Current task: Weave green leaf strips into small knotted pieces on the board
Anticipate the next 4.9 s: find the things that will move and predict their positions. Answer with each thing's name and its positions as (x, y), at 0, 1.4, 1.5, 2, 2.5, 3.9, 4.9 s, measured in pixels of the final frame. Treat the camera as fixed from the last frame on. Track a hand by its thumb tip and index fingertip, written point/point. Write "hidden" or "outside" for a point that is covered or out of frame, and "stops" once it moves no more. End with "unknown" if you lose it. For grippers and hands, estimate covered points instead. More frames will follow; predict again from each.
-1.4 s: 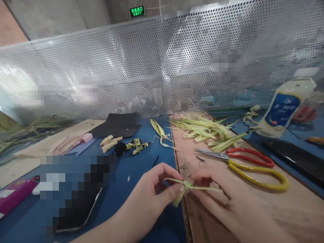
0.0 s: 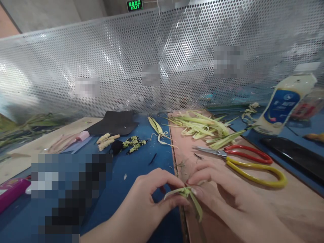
knotted green leaf strip: (186, 192) (188, 201) (188, 202) (188, 205) (189, 189) (184, 180) (185, 182)
left hand: (188, 198)/(186, 194) (189, 197)/(186, 195) (190, 198)/(187, 196) (191, 202)/(180, 197) (178, 173)/(176, 182) (172, 169)/(171, 189) (185, 189)/(175, 177)
right hand: (196, 186)/(192, 191) (188, 187)/(196, 192) (189, 191)/(194, 192) (194, 208)/(179, 174) (193, 193)/(183, 188) (200, 188)/(193, 183) (197, 194)/(193, 192)

